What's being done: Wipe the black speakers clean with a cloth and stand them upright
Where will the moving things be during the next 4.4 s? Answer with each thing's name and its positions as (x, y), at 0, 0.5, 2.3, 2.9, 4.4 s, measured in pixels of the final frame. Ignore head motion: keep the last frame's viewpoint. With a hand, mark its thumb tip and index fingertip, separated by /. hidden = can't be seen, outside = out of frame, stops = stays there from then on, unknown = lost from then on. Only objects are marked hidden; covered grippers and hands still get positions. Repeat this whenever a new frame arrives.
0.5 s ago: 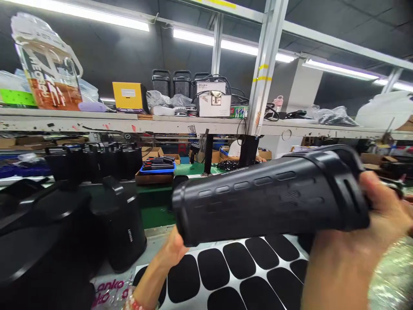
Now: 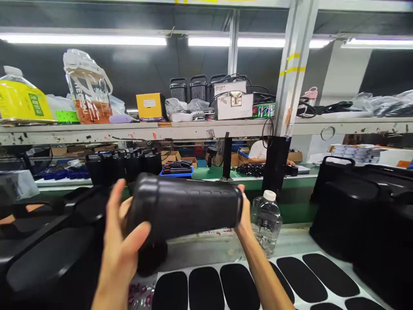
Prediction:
black speaker with handle: (187, 207) (195, 225) (216, 292) stops
white wiping cloth: hidden hidden (166, 254) (174, 296) (283, 307)
right hand: (245, 193)/(229, 201) (224, 207)/(210, 217) (163, 285)/(156, 275) outside (283, 270)/(274, 283)

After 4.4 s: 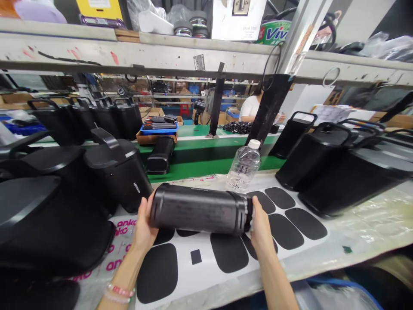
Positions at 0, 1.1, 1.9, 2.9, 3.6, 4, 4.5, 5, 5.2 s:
black speaker with handle: (200, 210) (209, 219) (199, 217) (201, 219) (207, 220) (209, 233) (206, 226) (207, 226) (202, 230)
white wiping cloth: (249, 215) (183, 210) (232, 198) (233, 201) (257, 212) (260, 213) (226, 222) (181, 236) (202, 217)
left hand: (148, 198)/(161, 191) (160, 203)/(168, 198) (161, 204)/(166, 196) (166, 217)/(165, 197) (167, 214)/(166, 204) (171, 246)/(160, 212) (171, 269)/(151, 214) (174, 263)/(155, 214) (171, 260)/(157, 214)
right hand: (255, 195)/(245, 203) (159, 230)/(155, 215) (218, 201)/(219, 195) (218, 204)/(220, 199) (258, 199)/(253, 210) (259, 206)/(257, 208) unknown

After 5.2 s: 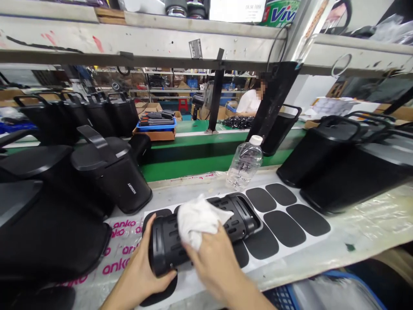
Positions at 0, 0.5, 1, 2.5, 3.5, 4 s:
black speaker with handle: (200, 232) (212, 237) (211, 246) (180, 250) (178, 234) (212, 247)
white wiping cloth: (200, 220) (265, 219) (271, 219) (245, 236) (246, 238) (256, 203)
left hand: (169, 263)/(153, 215) (167, 270)/(159, 223) (170, 282)/(151, 221) (165, 274)/(177, 207) (182, 252)/(152, 203) (187, 245)/(193, 255)
right hand: (184, 240)/(175, 227) (259, 197)/(260, 206) (273, 205)/(275, 211) (258, 212)/(255, 233) (255, 214)/(244, 219) (273, 210)/(257, 218)

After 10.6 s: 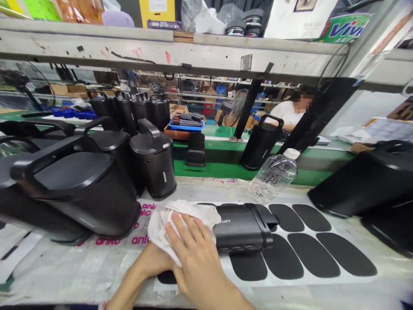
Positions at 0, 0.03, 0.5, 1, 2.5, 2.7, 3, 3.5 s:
white wiping cloth: (181, 224) (180, 223) (267, 222) (279, 226) (177, 248) (192, 230) (238, 211) (257, 209)
left hand: (179, 244)/(187, 223) (180, 246)/(186, 221) (184, 254)/(174, 204) (185, 252)/(176, 204) unknown
right hand: (163, 261)/(161, 226) (165, 257)/(164, 223) (270, 212)/(262, 205) (280, 206)/(276, 210) (164, 295)/(155, 257) (203, 254)/(190, 231) (239, 221)/(237, 202) (272, 222)/(262, 216)

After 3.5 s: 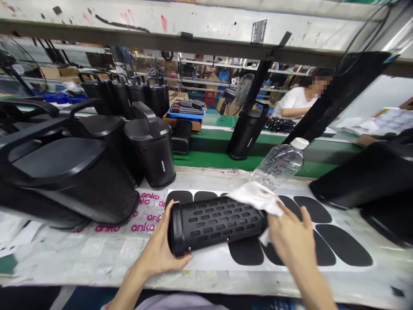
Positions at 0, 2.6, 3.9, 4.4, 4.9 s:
black speaker with handle: (218, 223) (218, 225) (216, 226) (227, 229) (218, 228)
white wiping cloth: (258, 200) (296, 255) (241, 219) (191, 237) (218, 228)
right hand: (273, 214)/(263, 207) (301, 230)/(299, 229) (244, 244)/(234, 222) (189, 264)/(177, 228) unknown

